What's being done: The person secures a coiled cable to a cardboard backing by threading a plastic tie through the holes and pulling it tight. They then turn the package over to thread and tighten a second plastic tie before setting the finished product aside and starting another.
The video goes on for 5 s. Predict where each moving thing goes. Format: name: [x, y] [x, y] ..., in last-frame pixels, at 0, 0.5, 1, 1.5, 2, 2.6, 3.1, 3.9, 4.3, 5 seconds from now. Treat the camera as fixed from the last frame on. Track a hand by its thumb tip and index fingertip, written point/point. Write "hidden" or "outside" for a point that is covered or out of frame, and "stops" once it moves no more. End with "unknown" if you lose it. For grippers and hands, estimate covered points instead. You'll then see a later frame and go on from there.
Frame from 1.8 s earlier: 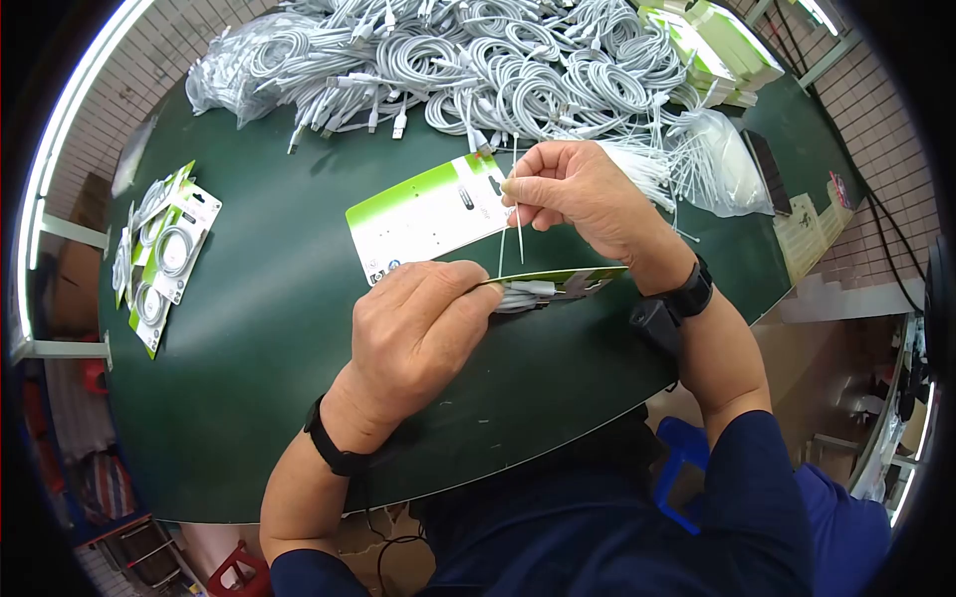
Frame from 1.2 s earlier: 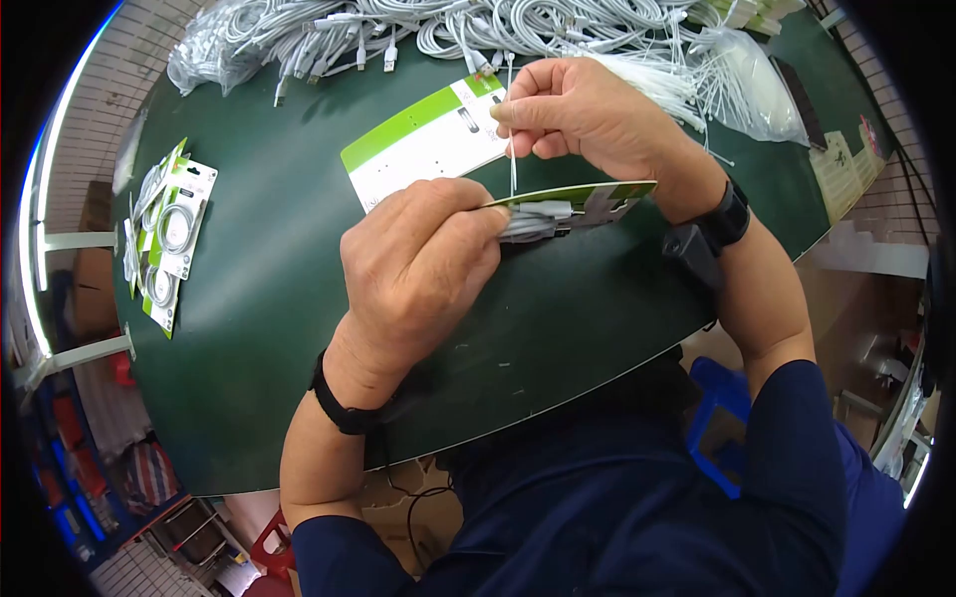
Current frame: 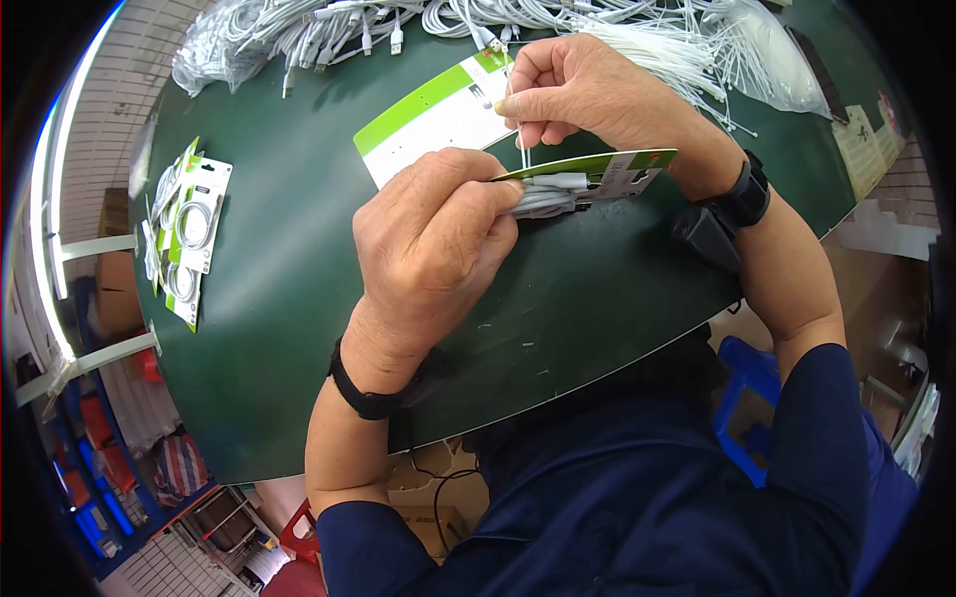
green and white backing card: [553, 184] [554, 184] [550, 185] [551, 188] [523, 184] [515, 208] [525, 217] [529, 222] [528, 220] [517, 216]
coiled white USB cable: [541, 197] [542, 198] [540, 195] [541, 198] [502, 202] [499, 214] [513, 216] [519, 221] [517, 221] [504, 217]
white plastic zip tie: [521, 140] [516, 142] [528, 171] [549, 207] [498, 147] [471, 140] [465, 138] [472, 138] [472, 128] [476, 168]
left hand: [494, 200]/[500, 196] [494, 205]/[502, 196] [492, 202]/[503, 191] [497, 197]/[505, 200] [460, 189]/[465, 166] [460, 194]/[464, 177] [470, 198]/[475, 180] [479, 203]/[486, 186] [481, 201]/[482, 190] [467, 191]/[482, 172]
right hand: [500, 104]/[518, 114] [496, 110]/[508, 115] [499, 104]/[491, 123] [505, 153]/[490, 150] [525, 53]/[505, 48] [478, 154]/[488, 142] [465, 156]/[484, 139] [471, 133]/[468, 121] [481, 122]/[457, 117] [519, 196]/[477, 194]

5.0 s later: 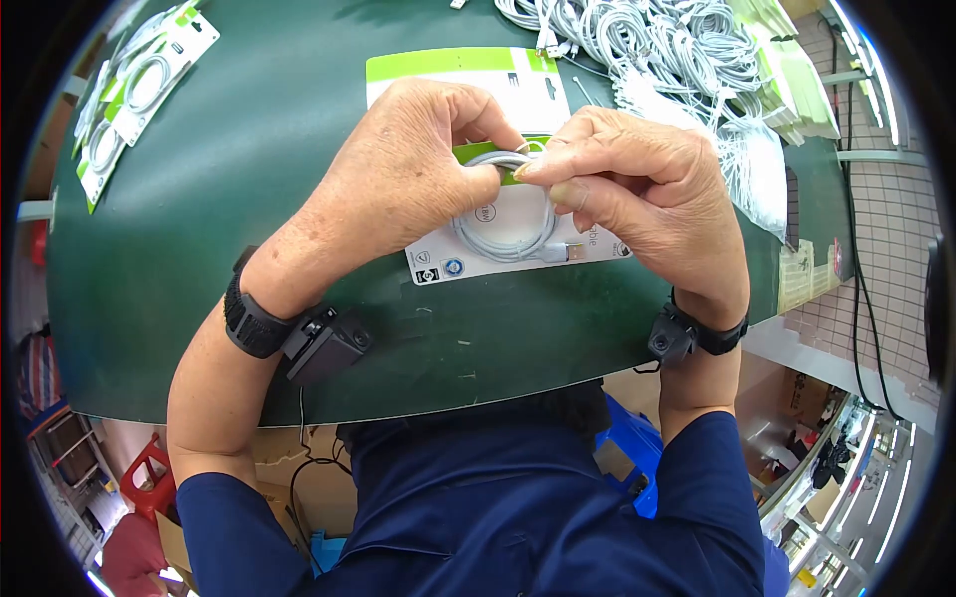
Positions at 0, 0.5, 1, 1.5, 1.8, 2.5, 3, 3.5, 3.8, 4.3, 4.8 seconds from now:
green and white backing card: [517, 212] [512, 196] [511, 196] [514, 202] [520, 190] [555, 185] [553, 223] [546, 251] [545, 255] [527, 188] [512, 193]
coiled white USB cable: [503, 207] [501, 191] [498, 192] [500, 198] [503, 187] [523, 187] [521, 224] [529, 253] [524, 256] [516, 196] [518, 196]
white plastic zip tie: [535, 149] [539, 154] [534, 145] [517, 154] [516, 147] [533, 136] [540, 184] [535, 164] [531, 163] [537, 176] [528, 172]
left hand: [481, 166]/[502, 155] [466, 154]/[501, 137] [462, 152]/[498, 135] [470, 158]/[507, 136] [458, 149]/[508, 126] [478, 140]/[535, 116] [482, 190]/[551, 158] [516, 250]/[556, 211] [512, 236]/[554, 211] [485, 168]/[527, 130] [494, 168]/[524, 141]
right hand: [557, 196]/[525, 174] [562, 185]/[558, 180] [549, 185]/[553, 188] [536, 202]/[528, 189] [604, 128]/[613, 111] [599, 206]/[548, 107] [550, 159]/[561, 142] [560, 155]/[566, 154] [555, 157]/[559, 154] [557, 200]/[579, 172] [543, 190]/[549, 134]

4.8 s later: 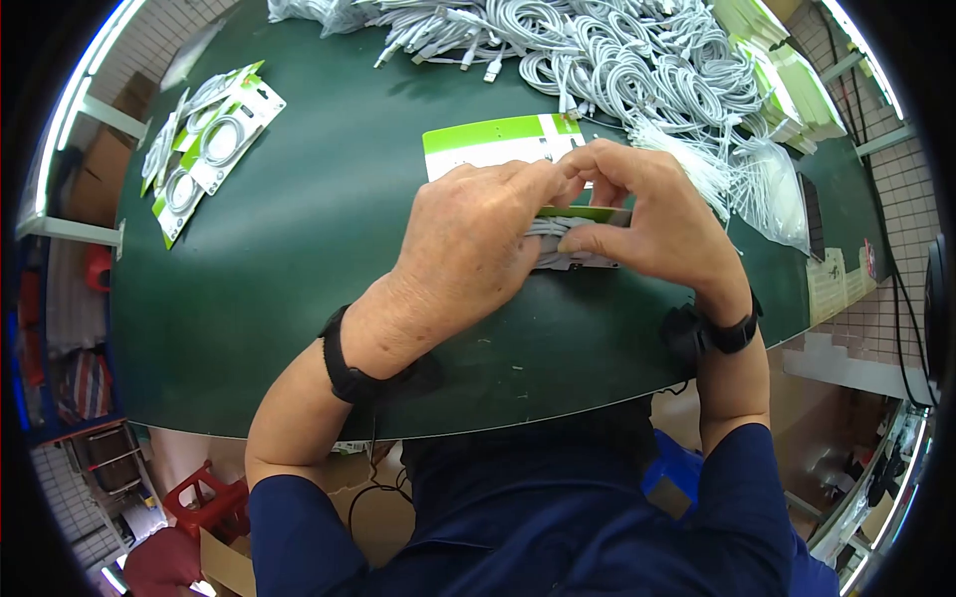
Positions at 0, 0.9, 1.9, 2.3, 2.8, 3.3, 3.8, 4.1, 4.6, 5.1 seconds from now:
green and white backing card: [545, 242] [541, 179] [485, 114] [489, 113] [497, 135] [503, 134] [523, 151] [525, 155] [515, 148] [502, 147]
coiled white USB cable: [550, 243] [547, 180] [497, 123] [500, 131] [528, 137] [529, 139] hidden hidden hidden hidden
white plastic zip tie: [556, 224] [576, 210] [541, 126] [508, 77] [527, 81] [526, 88] [542, 71] [554, 80] hidden hidden
white plastic zip tie: hidden hidden [654, 160] [654, 160] [654, 160] [625, 163] [686, 134] [691, 129] [829, 110] [786, 117]
left hand: [531, 223]/[550, 201] [526, 165]/[521, 150] [471, 107]/[464, 86] [481, 111]/[485, 103] [499, 137]/[506, 113] [501, 141]/[508, 116] [529, 186]/[533, 147] [531, 200]/[540, 160] [529, 192]/[520, 163] [537, 195]/[510, 168]
right hand: [569, 237]/[568, 193] [581, 188]/[581, 157] [630, 151]/[633, 146] [616, 164]/[626, 163] [629, 145]/[629, 132] [615, 172]/[626, 170] [624, 137]/[620, 145] [609, 145]/[609, 161] [635, 150]/[634, 140] [595, 208]/[602, 185]

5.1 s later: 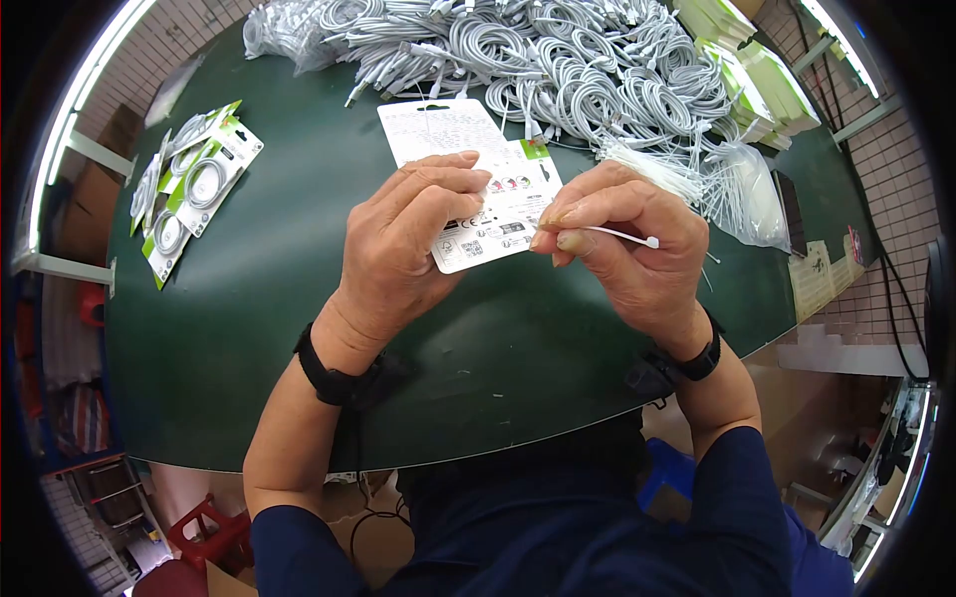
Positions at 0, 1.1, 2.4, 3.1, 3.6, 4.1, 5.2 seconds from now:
green and white backing card: [463, 187] [514, 240] [514, 259] [531, 246] [502, 219] [503, 221] [522, 258]
coiled white USB cable: hidden hidden [520, 256] [537, 250] [517, 220] [515, 219] [532, 250]
white plastic zip tie: hidden [476, 134] hidden hidden hidden [556, 243] [571, 262]
white plastic zip tie: [597, 230] [657, 242] [532, 259] [608, 252] [543, 259] [529, 258] [525, 201]
left hand: [501, 230]/[471, 208] [517, 271]/[525, 249] [493, 190]/[504, 175] [519, 231]/[512, 171] [484, 197]/[484, 155] [482, 198]/[484, 156] [514, 228]/[519, 188]
right hand: [552, 242]/[555, 220] [562, 269]/[556, 249] [537, 246]/[527, 233] [540, 233]/[554, 225] [528, 291]/[530, 279] [523, 315]/[528, 302] [558, 183]/[558, 165]

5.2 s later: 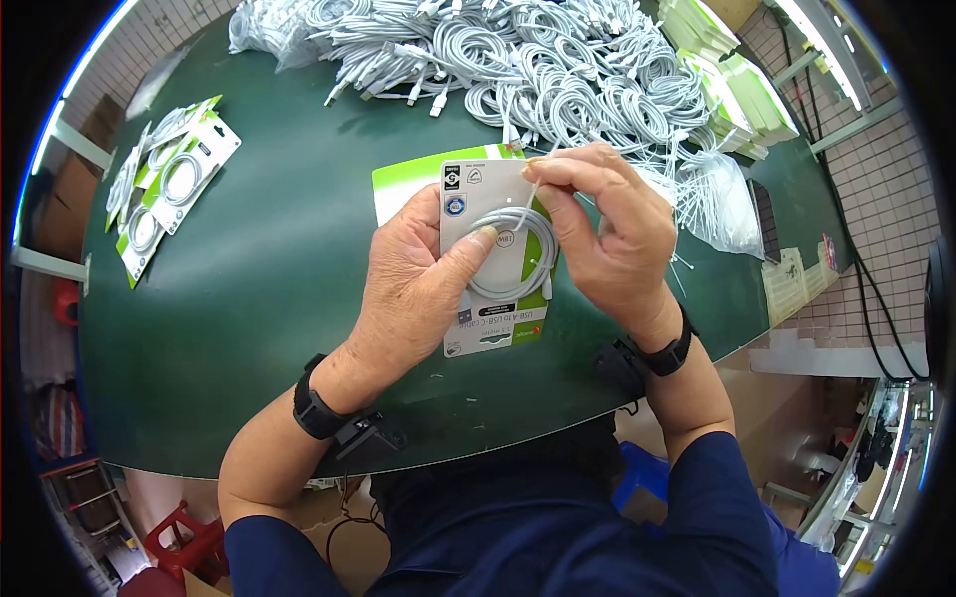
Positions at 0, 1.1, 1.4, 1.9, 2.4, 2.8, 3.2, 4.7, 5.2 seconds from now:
green and white backing card: [497, 261] [499, 253] [500, 255] [491, 255] [528, 269] [542, 276] [538, 275] [479, 213] [191, 111]
coiled white USB cable: [508, 254] [500, 251] [501, 253] [501, 262] [535, 275] [550, 286] [546, 284] [481, 194] [190, 113]
white plastic zip tie: [547, 266] hidden hidden hidden [565, 295] [574, 307] [568, 306] [531, 197] hidden
white plastic zip tie: [532, 191] [521, 240] [526, 237] [523, 242] [535, 253] [547, 265] [526, 248] [468, 149] hidden
left hand: [490, 231]/[496, 191] [489, 229]/[492, 181] [493, 234]/[494, 190] [494, 240]/[495, 190] [512, 256]/[518, 197] [523, 268]/[525, 210] [520, 264]/[515, 203] [453, 202]/[452, 189] [173, 164]/[178, 161]
right hand: [537, 186]/[537, 169] [528, 229]/[535, 221] [528, 221]/[531, 208] [528, 231]/[526, 218] [557, 175]/[537, 175] [562, 219]/[542, 218] [523, 191]/[545, 190] [537, 180]/[510, 157] [512, 200]/[497, 178]

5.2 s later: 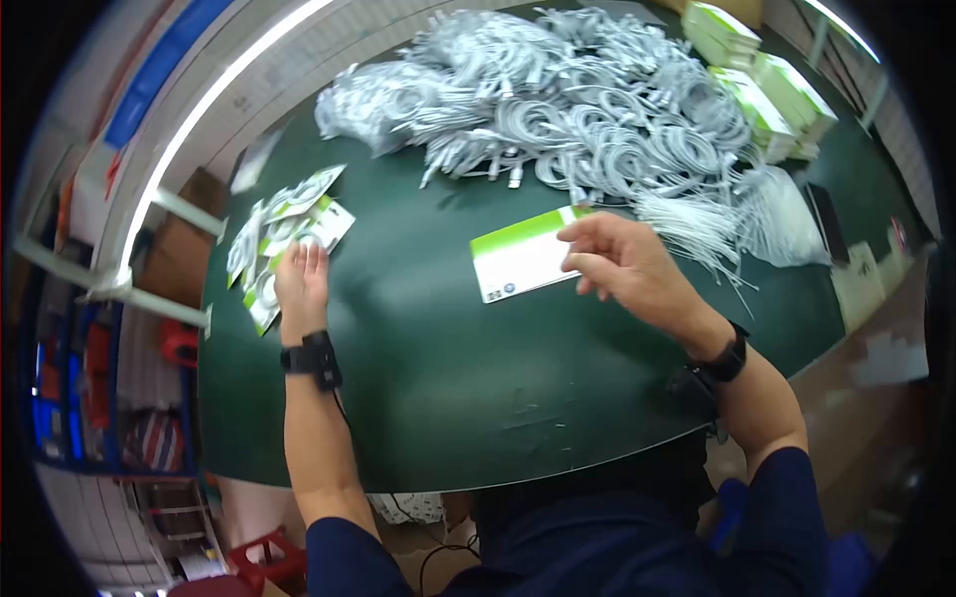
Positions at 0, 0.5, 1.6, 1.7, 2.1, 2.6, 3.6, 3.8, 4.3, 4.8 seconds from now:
green and white backing card: [303, 194] [334, 163] stops
coiled white USB cable: [303, 196] [333, 161] stops
green and white backing card: [535, 254] [535, 254] [527, 274] stops
coiled white USB cable: [466, 155] [466, 155] [466, 155] [566, 173] [552, 115] [512, 190] [646, 170] [588, 216] [518, 269] [513, 285]
left hand: [295, 237]/[298, 234] [565, 172]/[550, 175] [545, 161]/[527, 162] [538, 162]/[523, 164] [528, 98]/[524, 107] [484, 179]/[507, 186] [570, 270]/[575, 244] [508, 226]/[553, 215] [476, 215]/[514, 217] [515, 235]/[520, 228]
right hand: [574, 256]/[563, 239] [580, 254]/[575, 251] [576, 285]/[571, 272] [568, 310]/[564, 291] [572, 307]/[579, 292] [584, 245]/[575, 238] [650, 183]/[610, 176] [606, 217]/[581, 228] [582, 237]/[543, 225] [561, 252]/[538, 269]

